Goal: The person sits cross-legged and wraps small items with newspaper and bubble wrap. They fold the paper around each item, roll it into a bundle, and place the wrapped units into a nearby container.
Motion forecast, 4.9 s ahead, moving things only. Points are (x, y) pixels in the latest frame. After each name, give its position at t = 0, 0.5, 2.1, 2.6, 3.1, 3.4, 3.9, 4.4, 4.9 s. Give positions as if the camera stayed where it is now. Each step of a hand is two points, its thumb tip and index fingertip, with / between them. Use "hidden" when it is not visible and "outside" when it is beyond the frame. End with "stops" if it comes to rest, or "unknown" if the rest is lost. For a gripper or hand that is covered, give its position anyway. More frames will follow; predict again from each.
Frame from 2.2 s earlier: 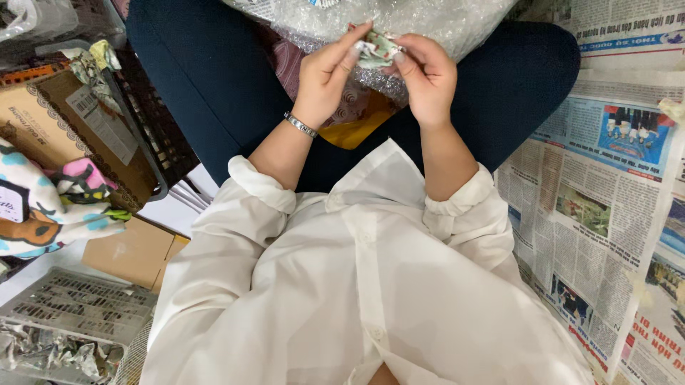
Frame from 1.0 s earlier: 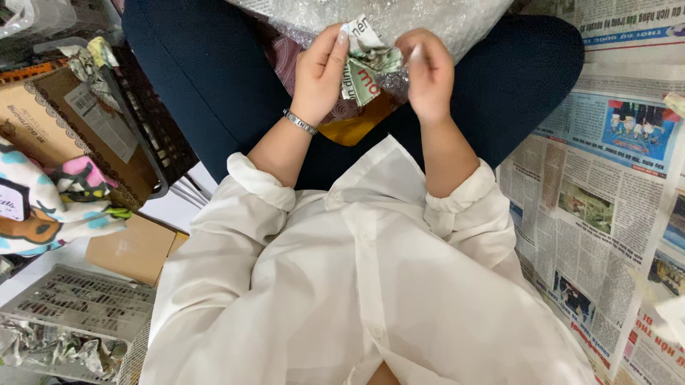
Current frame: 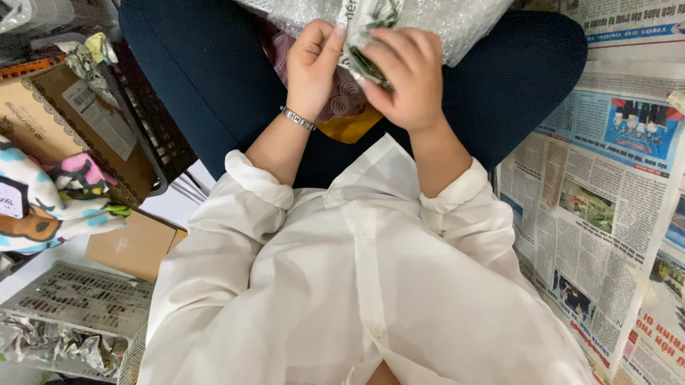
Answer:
newspaper sheet with green and yellow photo: (367, 37) (363, 38) (306, 80) (333, 77) (332, 74) (329, 83) (345, 39) (383, 18) (395, 19)
small clear glass item: hidden hidden hidden (373, 88) (353, 74) (338, 114) (319, 85) hidden hidden
left hand: (340, 33)/(338, 46) (325, 28)/(332, 39) (250, 74)/(266, 76) (309, 61)/(319, 65) (355, 108)/(339, 62) (341, 105)/(337, 66) (296, 89)/(283, 8) (345, 37)/(339, 10) (367, 46)/(357, 27)
right hand: (360, 83)/(366, 52) (371, 62)/(380, 38) unknown

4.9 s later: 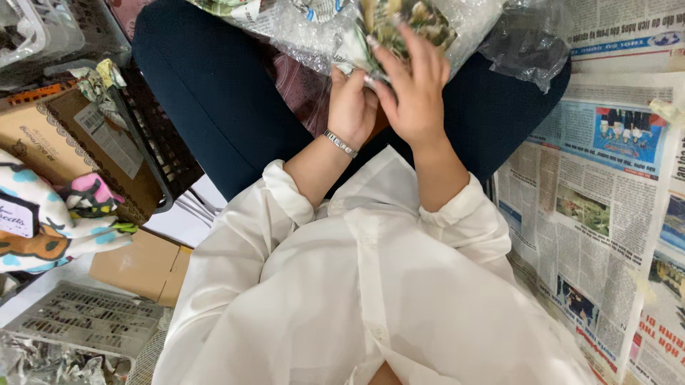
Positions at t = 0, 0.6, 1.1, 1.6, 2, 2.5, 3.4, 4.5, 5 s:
newspaper sheet with green and yellow photo: (391, 37) (380, 48) (393, 38) (395, 30) (396, 38) (404, 36) (411, 38) (390, 33) (382, 54)
left hand: (366, 62)/(355, 45) (366, 62)/(355, 48) (346, 52)/(357, 35) (340, 50)/(361, 31) (353, 71)/(344, 41) (395, 28)/outside unknown
right hand: (380, 84)/(383, 49) (377, 91)/(384, 57) (374, 87)/(385, 53) (363, 94)/(389, 51) (384, 80)/(384, 48) (394, 77)/(375, 62) (400, 58)/(402, 30) (425, 62)/(424, 39) (427, 44)/(430, 26)

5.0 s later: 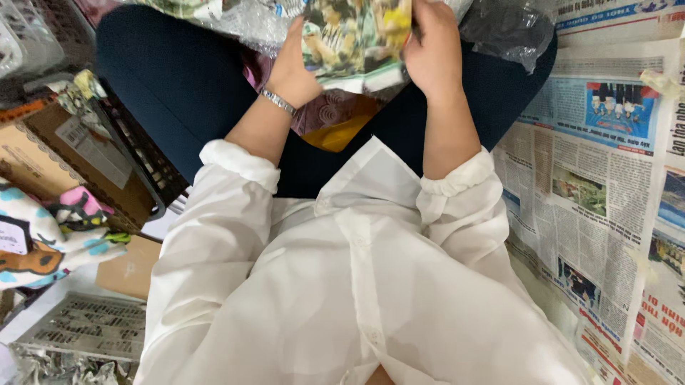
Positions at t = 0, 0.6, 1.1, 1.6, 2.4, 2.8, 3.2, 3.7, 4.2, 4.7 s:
newspaper sheet with green and yellow photo: (355, 41) (342, 42) (342, 27) (343, 32) (355, 33) (358, 31) (357, 33) (359, 29) stops
left hand: (348, 56)/(346, 28) (339, 53)/(341, 22) (336, 48)/(340, 30) (336, 50)/(335, 29) (341, 69)/(337, 18) (338, 53)/(337, 28) (339, 63)/(339, 14) (337, 55)/(338, 15) (337, 61)/(343, 10) (335, 59)/(335, 15)
right hand: (402, 25)/(403, 6) (395, 47)/(404, 5) (393, 24)/outside (389, 34)/outside (376, 49)/(386, 22) (373, 64)/(392, 8) (376, 61)/(381, 15) (375, 55)/(379, 16) (371, 37)/outside (375, 47)/(377, 8)

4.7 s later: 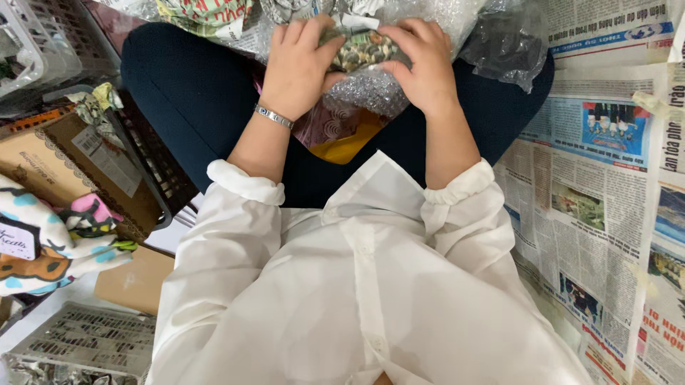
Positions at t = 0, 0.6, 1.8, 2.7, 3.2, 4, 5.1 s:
newspaper sheet with green and yellow photo: (362, 48) (360, 51) (360, 84) (345, 155) (367, 112) (339, 163) (332, 104)
left hand: (342, 77)/(343, 37) (342, 77)/(345, 42) (355, 107)/(283, 30) (361, 166)/(366, 143) (324, 135)/(309, 45) (329, 205)/(359, 163) (346, 89)/(346, 83)
right hand: (380, 66)/(383, 31) (374, 68)/(379, 36) (356, 102)/(371, 84) (365, 210)/(356, 199) (333, 143)/(343, 108) (361, 227)/(322, 208) (329, 113)/(336, 104)

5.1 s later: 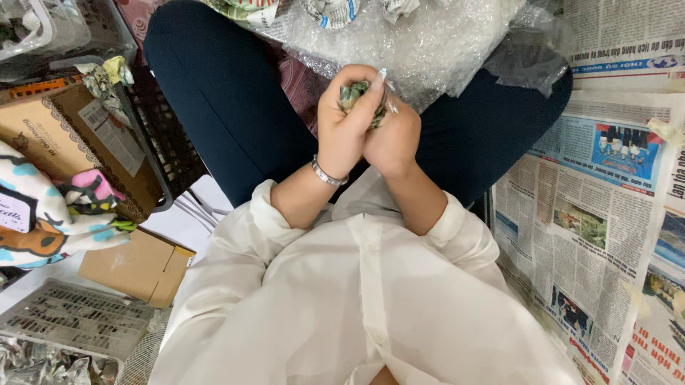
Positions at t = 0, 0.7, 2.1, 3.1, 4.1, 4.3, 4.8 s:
newspaper sheet with green and yellow photo: (361, 99) (371, 120) (368, 141) (367, 103) (357, 126) (352, 97) (358, 0)
left hand: (380, 86)/(380, 80) (372, 97)/(396, 99) (380, 159)/(405, 114) (403, 115)/(394, 84) (372, 126)/(387, 112) (349, 77)/(359, 93) outside
right hand: (354, 108)/(362, 100) (350, 129)/(361, 113) (372, 190)/(374, 175) (352, 127)/(359, 103) (350, 140)/(348, 117) (341, 122)/(343, 90) (367, 21)/outside

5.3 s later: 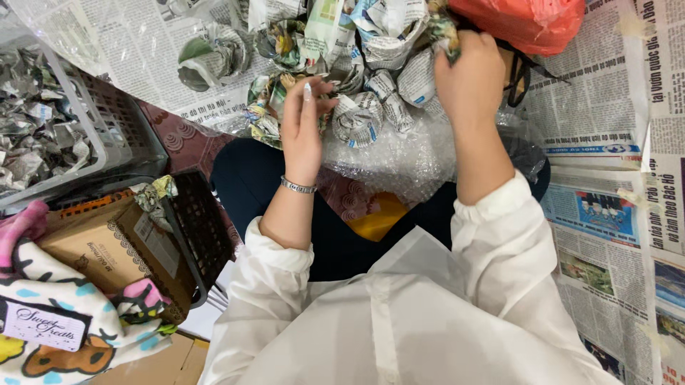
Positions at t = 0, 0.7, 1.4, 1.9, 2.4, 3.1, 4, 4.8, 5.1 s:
newspaper sheet with green and yellow photo: (442, 34) (426, 24) outside outside hidden hidden hidden hidden hidden
crumpled black-and-white newspaper piece: hidden hidden hidden hidden outside (466, 89) (413, 92) (396, 175) (381, 177)
left hand: (307, 95)/(316, 79) (289, 76)/(294, 55) outside outside outside (350, 156)/(351, 145) (387, 116)/(386, 72) (394, 181)/(387, 148) (375, 172)/(369, 178)
right hand: (439, 54)/(457, 42) (414, 29)/outside unknown

